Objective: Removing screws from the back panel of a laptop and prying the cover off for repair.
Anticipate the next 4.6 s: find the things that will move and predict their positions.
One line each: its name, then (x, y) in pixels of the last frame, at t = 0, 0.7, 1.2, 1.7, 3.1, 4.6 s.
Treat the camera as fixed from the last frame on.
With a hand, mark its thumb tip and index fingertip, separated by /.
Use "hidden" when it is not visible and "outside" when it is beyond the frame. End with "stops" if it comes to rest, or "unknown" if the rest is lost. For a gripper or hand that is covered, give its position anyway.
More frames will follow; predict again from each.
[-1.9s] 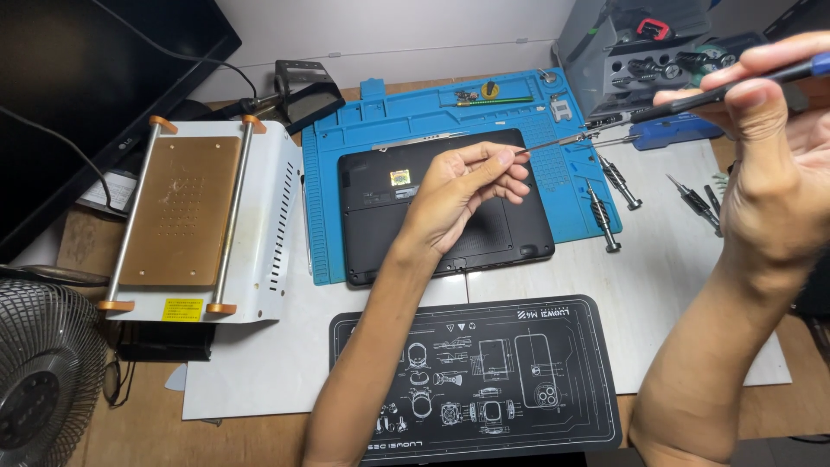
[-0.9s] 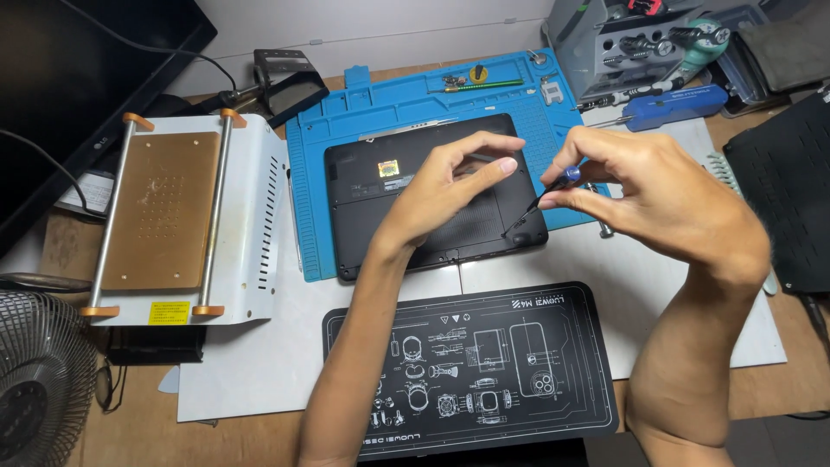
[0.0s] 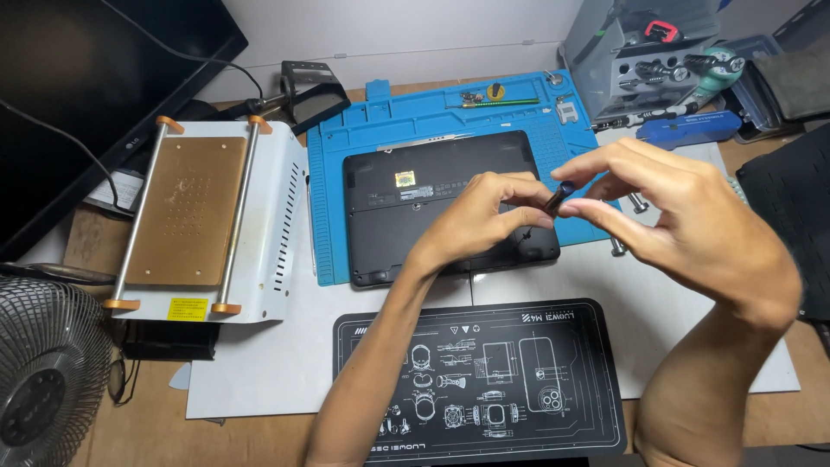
black and silver precision screwdriver: hidden hidden hidden hidden (703, 160) (702, 57)
right hand: (570, 213)/(563, 190) (569, 216)/(556, 194) (577, 209)/(564, 195) (578, 212)/(576, 209) (698, 150)/(685, 143) (715, 58)/(718, 52)

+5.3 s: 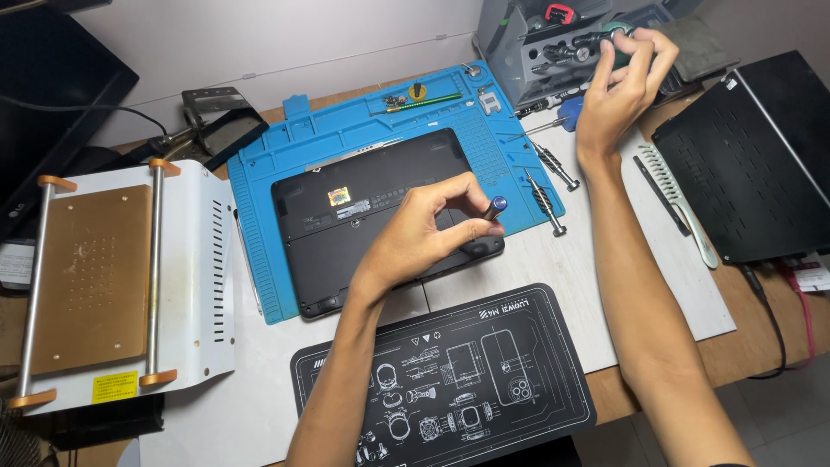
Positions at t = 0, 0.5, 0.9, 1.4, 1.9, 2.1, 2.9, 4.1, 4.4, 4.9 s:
black and silver precision screwdriver: (555, 165) (555, 165) (555, 165) (555, 165) (568, 164) (587, 146) (620, 40) (572, 50) (565, 104) (556, 173)
left hand: (495, 221)/(477, 221) (502, 227)/(482, 225) (502, 228)/(482, 224) (496, 222)/(479, 221) (504, 238)/(497, 222) (504, 235)/(496, 219) (498, 223)/(481, 221) (495, 220)/(476, 220) (497, 223)/(480, 223) (499, 237)/(494, 220)
right hand: (613, 39)/(612, 43) (612, 64)/(613, 23) (622, 62)/(612, 24) (602, 109)/(600, 109) (580, 181)/(588, 180) (598, 150)/(608, 151) (607, 42)/(620, 31) (586, 49)/(598, 24) (584, 69)/(602, 34) (550, 175)/(567, 164)

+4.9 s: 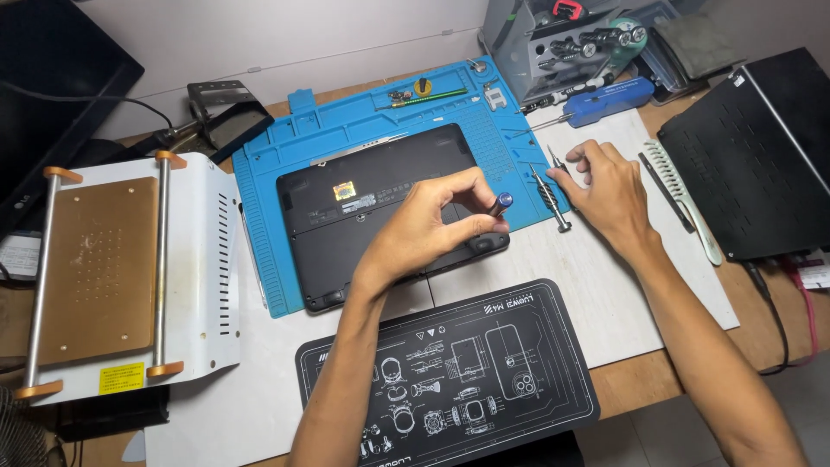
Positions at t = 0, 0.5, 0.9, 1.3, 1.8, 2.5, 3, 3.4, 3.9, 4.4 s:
black and silver precision screwdriver: (563, 170) (634, 104) (627, 35) (603, 29) (594, 32) (591, 43) (592, 44) (594, 43) (594, 43) hidden
left hand: (506, 233)/(501, 216) (505, 218)/(488, 219) (505, 221)/(488, 218) (501, 216)/(485, 217) (500, 217)/(485, 214) (503, 221)/(487, 218) (503, 220)/(486, 219) (503, 220)/(488, 218) (504, 214)/(487, 216) (511, 215)/(494, 217)
right hand: (555, 172)/(572, 162) (629, 118)/(625, 77) (616, 52)/(627, 15) (606, 39)/(601, 15) (595, 40)/(595, 23) (603, 51)/(592, 28) (599, 50)/(589, 32) (591, 68)/(597, 13) (583, 195)/(558, 151) (510, 219)/(492, 199)

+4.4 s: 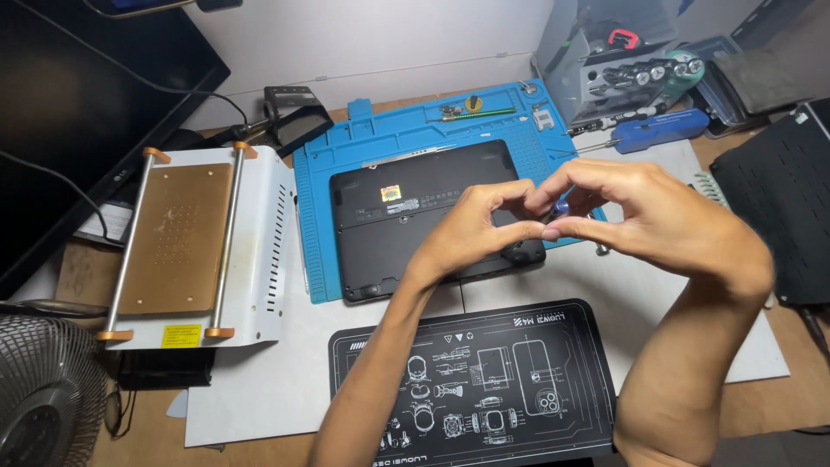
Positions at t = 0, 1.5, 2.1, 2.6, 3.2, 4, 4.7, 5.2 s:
black screwdriver with blue cap: (554, 214) (562, 118) (558, 113) (616, 86) (629, 96) (567, 151) (552, 149) (540, 140)
left hand: (550, 229)/(533, 229) (499, 166)/(501, 159) (488, 157)/(487, 161) (476, 153)/(478, 155) (482, 160)/(488, 162) (480, 163)/(490, 164) (490, 166)/(499, 166) (483, 163)/(493, 162)
right hand: (550, 231)/(533, 211) (552, 107)/(573, 96) (556, 93)/(582, 89) (645, 56)/(664, 42) (648, 60)/(676, 65) (568, 141)/(583, 131) (551, 139)/(568, 134) (532, 128)/(566, 91)

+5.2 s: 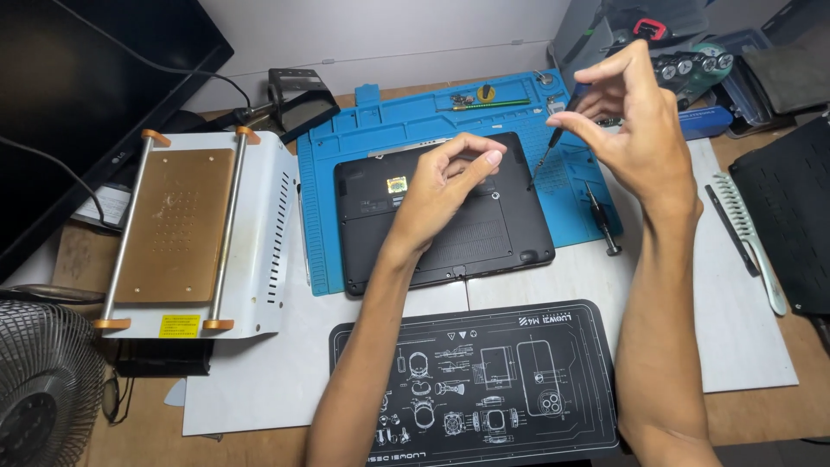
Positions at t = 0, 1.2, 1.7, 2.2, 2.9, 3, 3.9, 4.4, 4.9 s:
black screwdriver with blue cap: (558, 132) (565, 130) (563, 131) (554, 128) (572, 109) (575, 109) (615, 81) (601, 87) (563, 118)
left hand: (497, 155)/(507, 154) (541, 218)/(551, 213) unknown
right hand: (550, 119)/(589, 81) (578, 115)/(602, 95) (568, 113)/(597, 90) (557, 107)/(587, 73) (584, 85)/(655, 40) (584, 87)/(658, 42) (669, 39)/(760, 14) (654, 52)/(750, 13) (590, 93)/(646, 56)

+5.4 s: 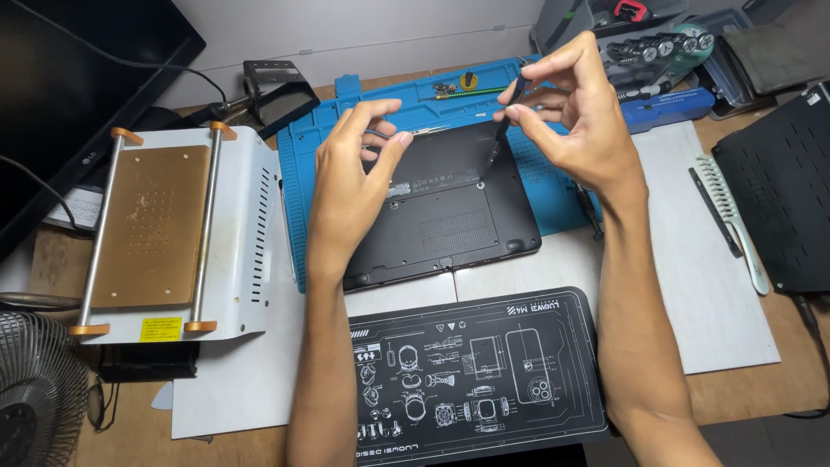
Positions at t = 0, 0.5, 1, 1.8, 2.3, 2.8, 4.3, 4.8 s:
black screwdriver with blue cap: (506, 122) (501, 126) (507, 128) (504, 128) (502, 130) (501, 131) (566, 158) (581, 163)
left hand: (406, 137)/(404, 110) (408, 137)/(406, 113) (414, 144)/(413, 123) (349, 148)/(329, 150) (354, 145)/(332, 147) (333, 144)/(326, 155) (283, 122)/(304, 149) (238, 109)/(302, 164)
right hand: (510, 108)/(538, 79) (493, 118)/(520, 85) (509, 113)/(542, 93) (505, 111)/(532, 88) (504, 118)/(526, 94) (501, 116)/(528, 86) (522, 136)/(519, 132) (530, 161)/(531, 145)

